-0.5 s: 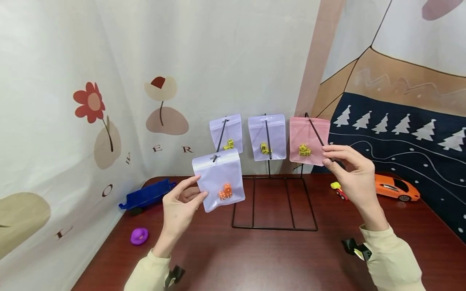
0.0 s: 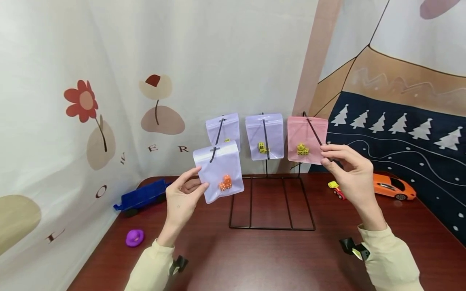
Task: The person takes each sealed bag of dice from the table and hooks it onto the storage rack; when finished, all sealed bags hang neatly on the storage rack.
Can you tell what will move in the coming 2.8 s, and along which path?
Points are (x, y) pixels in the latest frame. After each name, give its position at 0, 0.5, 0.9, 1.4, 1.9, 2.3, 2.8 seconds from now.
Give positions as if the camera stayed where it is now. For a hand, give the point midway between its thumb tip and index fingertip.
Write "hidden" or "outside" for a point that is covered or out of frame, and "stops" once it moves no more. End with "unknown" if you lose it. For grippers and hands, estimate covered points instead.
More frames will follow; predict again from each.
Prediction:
lavender sealed bag with orange dice: (219, 171) (223, 164) (223, 160) (223, 150) (224, 146) (224, 142) (225, 141)
left hand: (198, 177) (202, 167) (203, 162) (204, 152) (203, 147) (207, 143) (206, 141)

